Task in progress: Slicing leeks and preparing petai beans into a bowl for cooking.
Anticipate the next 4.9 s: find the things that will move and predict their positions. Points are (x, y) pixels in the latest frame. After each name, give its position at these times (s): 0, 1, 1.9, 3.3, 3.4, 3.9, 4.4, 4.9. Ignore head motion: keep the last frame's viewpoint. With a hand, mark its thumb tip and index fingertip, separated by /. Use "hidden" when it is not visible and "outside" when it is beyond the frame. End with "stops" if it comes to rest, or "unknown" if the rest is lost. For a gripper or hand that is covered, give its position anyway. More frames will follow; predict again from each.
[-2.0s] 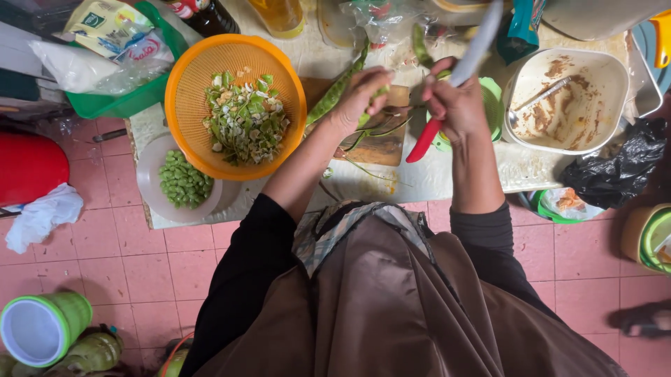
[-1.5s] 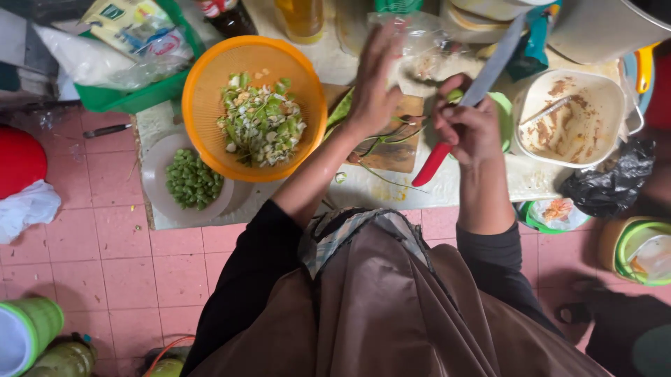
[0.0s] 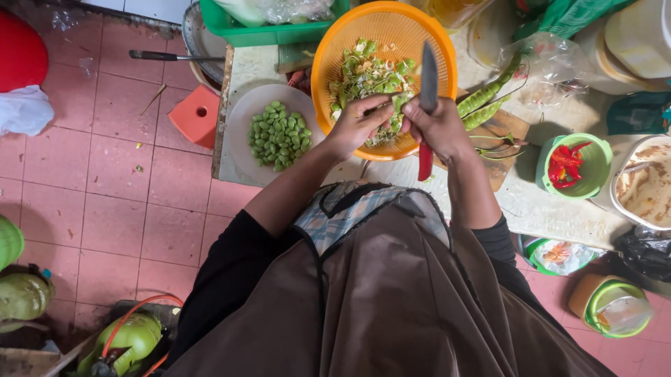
red-handled knife: (428, 109) (396, 114) (425, 106) (405, 129) (400, 124) (426, 120) (414, 118) (398, 127)
short piece of green petai pod: (401, 103) (385, 109) (382, 115) (378, 116) (382, 116) (382, 116) (387, 105) (390, 114)
left hand: (392, 110)/(402, 98) (390, 112)/(387, 106) (388, 109)/(399, 99) (383, 108)/(384, 102) (394, 119)/(391, 112) (387, 114)/(392, 107) (384, 107)/(385, 98) (393, 121)/(397, 102)
right hand: (403, 108)/(403, 123) (398, 121)/(397, 104) (429, 104)/(420, 100) (411, 120)/(402, 115) (405, 123)/(398, 116) (432, 106)/(425, 103) (412, 124)/(419, 92) (401, 133)/(407, 104)

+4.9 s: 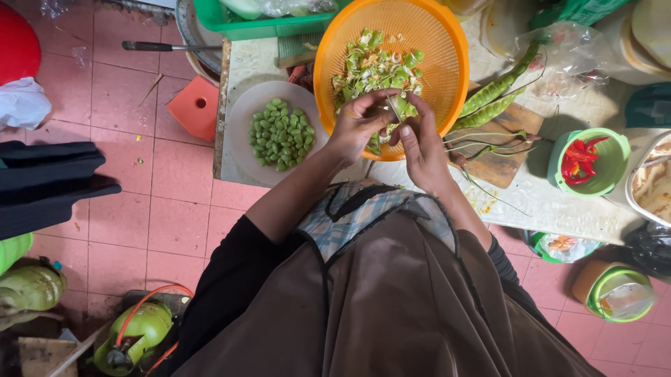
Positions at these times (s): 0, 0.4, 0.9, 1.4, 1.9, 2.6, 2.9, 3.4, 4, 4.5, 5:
red-handled knife: (401, 120) (399, 119) (401, 116) (413, 110) (419, 122) (415, 116) (407, 118) (428, 109) (420, 117) (423, 118) (416, 122)
short piece of green petai pod: (392, 107) (386, 110) (389, 112) (393, 107) (395, 112) (395, 109) (391, 122) (397, 119) (401, 119) (391, 131) (393, 116)
left hand: (395, 114)/(400, 94) (395, 113)/(396, 103) (396, 115)/(397, 108) (403, 116)/(402, 101) (404, 120)/(401, 113) (393, 107)/(398, 94) (396, 111)/(400, 102) (399, 116)/(405, 106) (408, 121)/(409, 113) (404, 111)/(403, 110) (403, 122)/(402, 110)
right hand: (404, 127)/(410, 97) (401, 128)/(407, 103) (405, 122)/(409, 106) (420, 113)/(413, 104) (431, 111)/(415, 113) (414, 125)/(417, 97) (406, 127)/(414, 103) (431, 113)/(425, 98) (423, 123)/(417, 110) (426, 125)/(420, 108) (424, 130)/(412, 115)

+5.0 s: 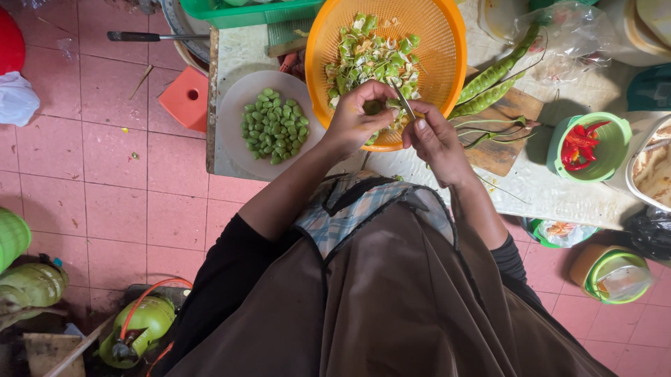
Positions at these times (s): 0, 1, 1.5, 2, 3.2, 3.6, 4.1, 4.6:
red-handled knife: (410, 113) (404, 114) (419, 108) (404, 115) (413, 111) (430, 103) (414, 104) (432, 107)
short piece of green petai pod: (386, 107) (383, 109) (391, 105) (387, 109) (389, 103) (387, 101) (382, 111) (321, 135)
left hand: (397, 113)/(395, 101) (397, 111)/(392, 97) (399, 108)/(401, 95) (394, 106)/(396, 95) (400, 108)/(397, 98) (395, 104)/(399, 88) (386, 94)/(397, 96) (338, 102)/(340, 91)
right hand: (418, 121)/(406, 105) (409, 123)/(412, 97) (423, 110)/(414, 99) (406, 123)/(405, 100) (421, 117)/(413, 101) (431, 105)/(425, 89) (417, 109)/(410, 90) (412, 117)/(416, 117)

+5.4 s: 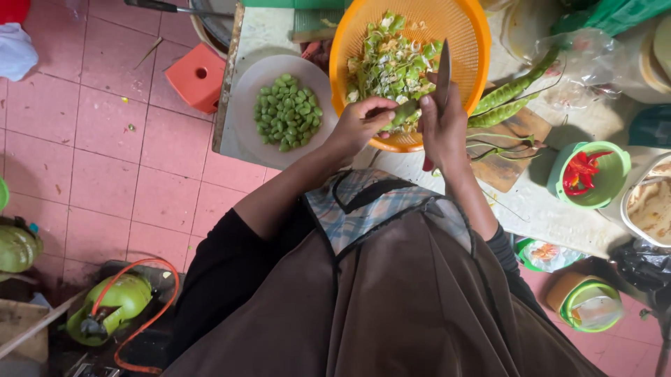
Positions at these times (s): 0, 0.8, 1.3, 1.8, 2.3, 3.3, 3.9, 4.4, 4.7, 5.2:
red-handled knife: (439, 102) (420, 119) (441, 113) (475, 95) (412, 104) (446, 127) (436, 118) (421, 114) (419, 124) (418, 123)
short piece of green petai pod: (402, 113) (398, 113) (402, 111) (365, 74) (391, 101) (423, 110) (404, 104) (409, 108) (411, 115) (408, 122)
left hand: (392, 115)/(397, 108) (398, 117)/(400, 108) (400, 116)/(401, 106) (367, 86)/(365, 57) (396, 103)/(392, 94) (416, 120)/(420, 106) (404, 102)/(407, 94) (406, 105)/(410, 95) (409, 114)/(411, 107) (411, 123)/(411, 118)
right hand: (420, 99)/(424, 85) (406, 119)/(408, 111) (423, 107)/(418, 109) (463, 86)/(463, 73) (410, 114)/(419, 78) (434, 116)/(423, 99) (443, 124)/(427, 113) (426, 132)/(421, 107) (422, 131)/(422, 106) (421, 134)/(420, 115)

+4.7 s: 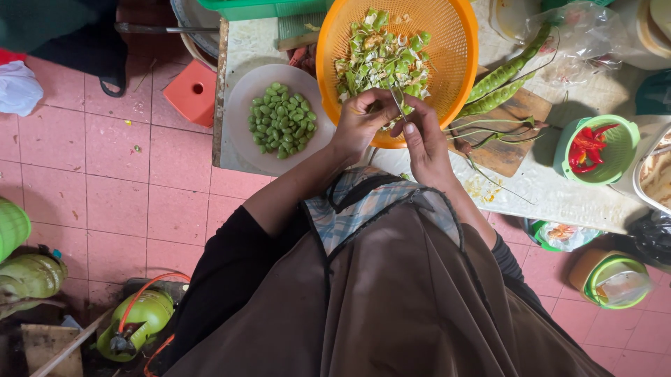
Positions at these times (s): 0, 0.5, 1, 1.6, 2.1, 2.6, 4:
red-handled knife: (404, 117) (403, 117) (406, 112) (403, 115) (406, 112) (415, 104) (420, 112)
left hand: (395, 108)/(397, 101) (398, 117)/(397, 112) (401, 122)/(405, 113) (396, 112)/(402, 99) (399, 116)/(398, 109) (402, 112)/(402, 105) (403, 115)/(406, 102)
right hand: (407, 124)/(405, 99) (407, 127)/(405, 108) (413, 118)/(412, 111) (411, 122)/(419, 96) (407, 121)/(410, 108) (420, 112)/(418, 108) (423, 116)/(415, 103)

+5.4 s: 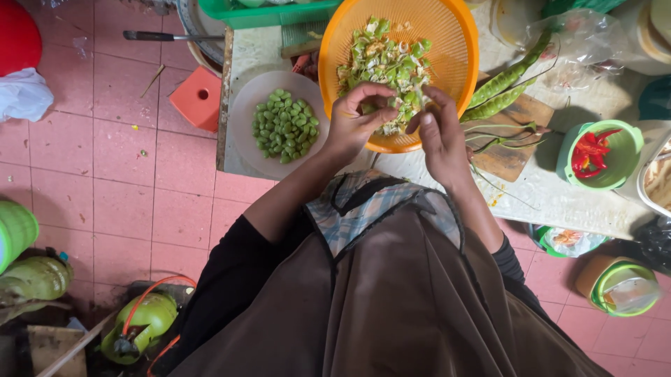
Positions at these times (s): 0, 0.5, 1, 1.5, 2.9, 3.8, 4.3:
red-handled knife: (431, 111) (410, 108) (405, 112) (408, 109) (422, 104) (401, 110) (422, 115)
short piece of green petai pod: (382, 104) (390, 103) (391, 104) (399, 108) (403, 108) (400, 100) (394, 98)
left hand: (395, 113)/(391, 95) (398, 110)/(398, 93) (393, 107)/(398, 91) (393, 106)/(398, 99) (404, 120)/(410, 101) (393, 104)/(392, 90) (394, 106)/(394, 91)
right hand: (425, 116)/(427, 89) (417, 116)/(408, 104) (410, 121)/(415, 89) (413, 119)/(408, 101) (425, 110)/(421, 99) (405, 119)/(412, 92) (427, 108)/(415, 94)

